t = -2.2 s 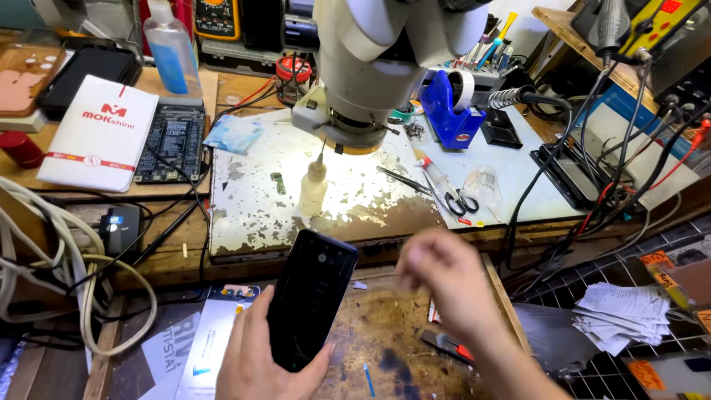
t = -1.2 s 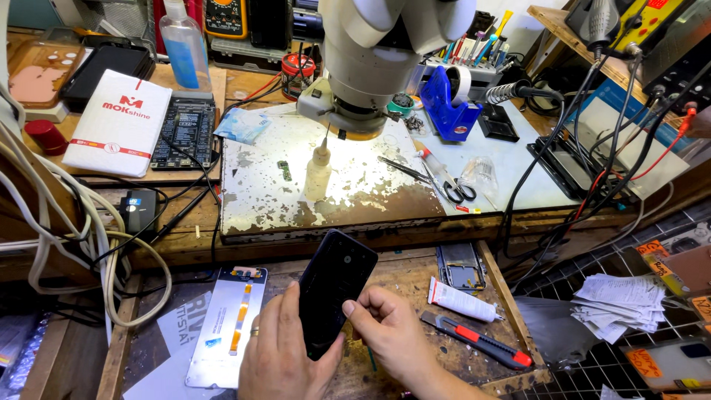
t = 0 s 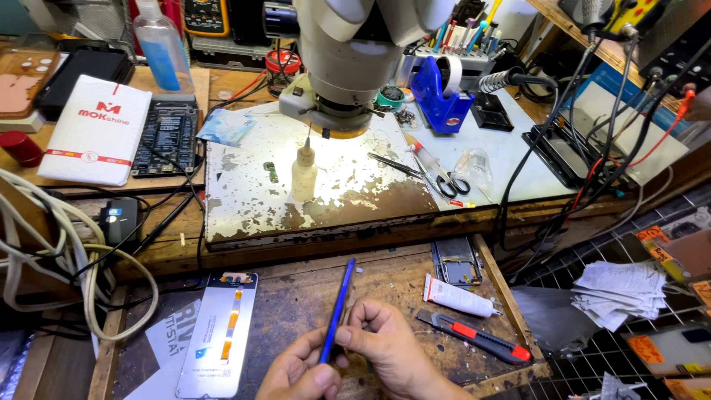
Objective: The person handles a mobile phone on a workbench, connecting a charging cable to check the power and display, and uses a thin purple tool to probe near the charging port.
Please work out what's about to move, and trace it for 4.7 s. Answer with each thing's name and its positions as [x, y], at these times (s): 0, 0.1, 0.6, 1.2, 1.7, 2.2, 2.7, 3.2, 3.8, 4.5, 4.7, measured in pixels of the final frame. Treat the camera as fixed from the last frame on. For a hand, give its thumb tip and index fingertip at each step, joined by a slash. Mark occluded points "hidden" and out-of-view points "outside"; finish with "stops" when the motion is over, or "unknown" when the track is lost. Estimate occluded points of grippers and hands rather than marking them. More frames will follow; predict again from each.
blue smartphone with black screen: [337, 316] [333, 316] [334, 316] [330, 314] [315, 319] [317, 326] [290, 312] [276, 306] stops
left hand: [326, 369]/[335, 329] [319, 370]/[337, 330] [319, 369]/[334, 330] [330, 365]/[322, 318] [330, 354]/[284, 309] [298, 337]/[286, 320] [272, 327]/[260, 315] [261, 322]/[249, 312] [256, 319]/[244, 311] [261, 318]/[249, 309] [261, 318]/[250, 308]
right hand: [340, 333]/[353, 333] [343, 332]/[355, 334] [339, 330]/[347, 323] [336, 340]/[336, 318] [342, 330]/[338, 320] [344, 336]/[343, 304] [462, 234]/[457, 240] [481, 219]/[475, 234] [485, 219]/[479, 233] [489, 218]/[482, 241] [485, 217]/[479, 231]

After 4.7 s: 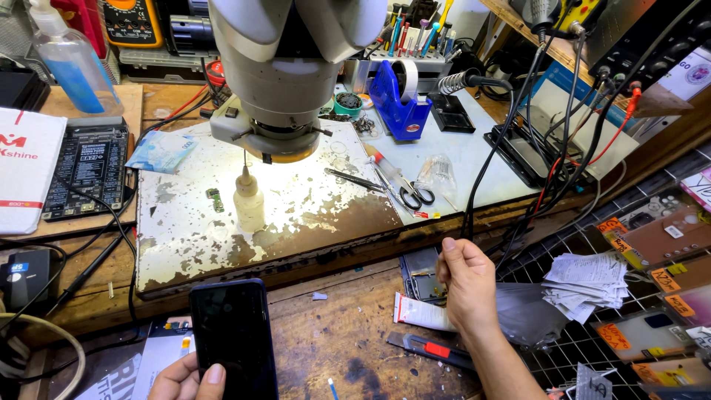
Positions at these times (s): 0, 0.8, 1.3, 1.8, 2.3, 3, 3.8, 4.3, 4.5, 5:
blue smartphone with black screen: [234, 344] [228, 351] [233, 350] [232, 345] [236, 338] [236, 361] [248, 358] [247, 358] [244, 368] [261, 381]
strip of clear tape: hidden hidden [424, 97] [424, 129] [379, 209] outside hidden hidden hidden hidden
left hand: [216, 366]/[203, 355] [216, 375]/[216, 363] [217, 374]/[214, 364] [214, 368]/[203, 356] [215, 349]/[211, 332] [214, 359]/[217, 344] [221, 367]/[217, 352] [223, 367]/[219, 353] [221, 365]/[225, 350] [243, 370]/[259, 364]
right hand: [449, 239]/[444, 254] [417, 86]/[415, 94] [436, 96]/[434, 100] [433, 115]/[432, 119] [293, 390]/[307, 390] outside outside outside outside outside

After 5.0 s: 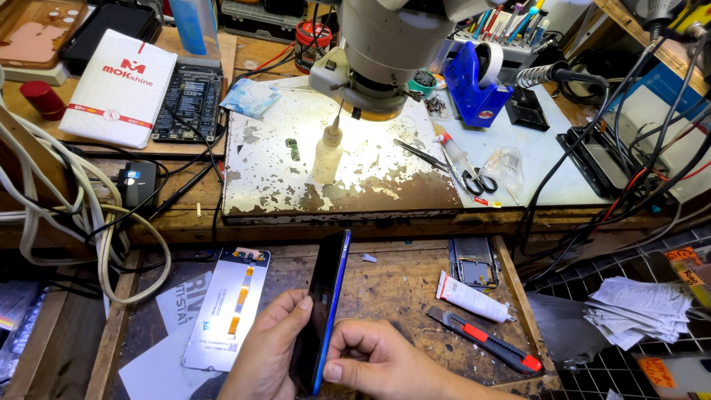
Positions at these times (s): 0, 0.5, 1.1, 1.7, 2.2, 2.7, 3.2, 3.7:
blue smartphone with black screen: [321, 311] [325, 309] [307, 291] [307, 293] [305, 292] [319, 298] [319, 297] [327, 305]
left hand: [304, 299]/[317, 299] [310, 298]/[326, 297] [297, 291]/[329, 283] [298, 294]/[330, 284] [296, 294]/[325, 282] [299, 297]/[295, 279] [306, 309]/[286, 293] [314, 316]/[292, 299]
right hand: [331, 372]/[333, 368] [325, 373]/[335, 360] [298, 360]/[295, 344] [295, 368]/[291, 358] [300, 363]/[291, 346] [355, 308]/[344, 284] [346, 307]/[345, 293] [360, 288]/[350, 292]

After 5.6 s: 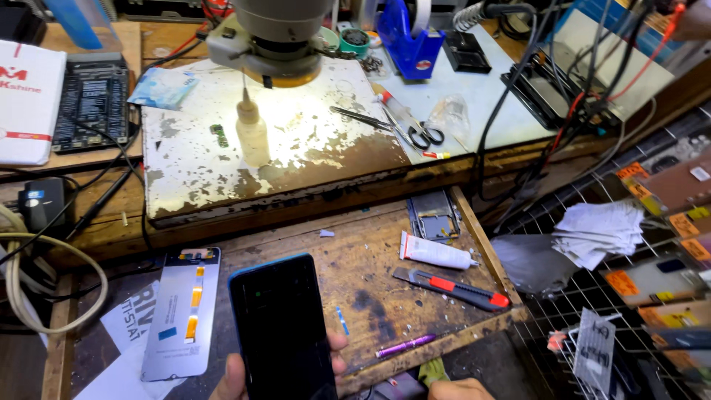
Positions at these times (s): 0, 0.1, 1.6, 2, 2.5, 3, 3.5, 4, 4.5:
blue smartphone with black screen: [283, 333] [295, 345] [370, 395] outside outside outside [362, 336] [370, 344] [363, 344]
left hand: [230, 351]/[302, 304] [243, 358]/[318, 318] [337, 374]/[394, 377] [378, 396]/outside [375, 399]/outside [380, 382]/outside [323, 319]/[382, 312] [330, 330]/[391, 320] [325, 330]/[382, 318]
right hand: outside/[436, 399] outside outside outside/[462, 377] outside outside/[453, 368] outside/[418, 399] outside outside

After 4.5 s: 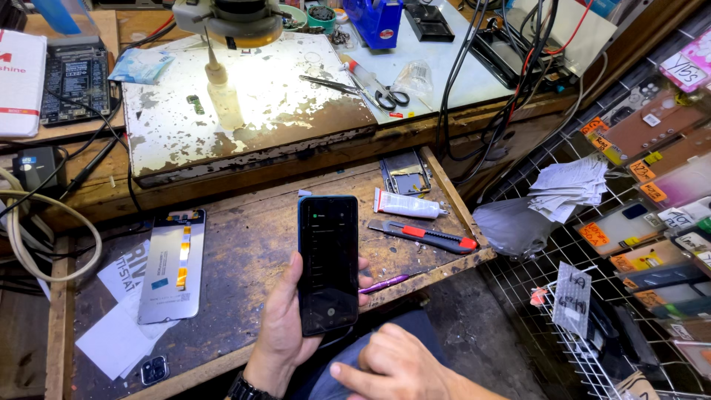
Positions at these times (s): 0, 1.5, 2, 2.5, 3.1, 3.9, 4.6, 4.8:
blue smartphone with black screen: [328, 266] [309, 261] [307, 261] [306, 260] [304, 262] [294, 262] [280, 237] [252, 227]
left hand: [291, 253]/[346, 244] [269, 258]/[326, 239] [267, 257]/[324, 239] [265, 256]/[323, 238] [257, 250]/[317, 237] [249, 252]/[311, 241] [236, 237]/[301, 215] [210, 232]/[260, 200]
right hand: outside/[331, 371] [355, 361]/[343, 334] [355, 342]/[344, 315] [340, 345]/[330, 318] [343, 312]/[337, 298] [330, 326]/[324, 313] [313, 321]/[302, 309] [364, 212]/[370, 205]

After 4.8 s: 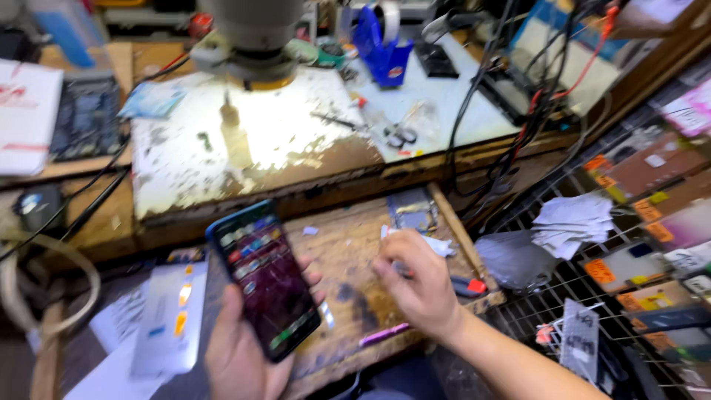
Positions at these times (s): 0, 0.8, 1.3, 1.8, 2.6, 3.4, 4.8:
blue smartphone with black screen: [264, 280] [249, 250] [247, 248] [246, 228] [226, 207] [237, 225] [267, 249]
strip of clear tape: hidden hidden [403, 39] [406, 70] [295, 276] hidden hidden
left hand: [223, 289]/[272, 250] [231, 235]/[288, 235] [239, 227]/[294, 240] [201, 237]/[265, 210] [172, 223]/[243, 181] [182, 241]/[244, 193] [215, 247]/[269, 214]
right hand: [378, 264]/[383, 257] [397, 35]/[398, 40] [413, 43]/[412, 46] [412, 53]/[409, 58] [313, 263]/[307, 269] [307, 271]/[305, 269] [311, 301]/[315, 282]

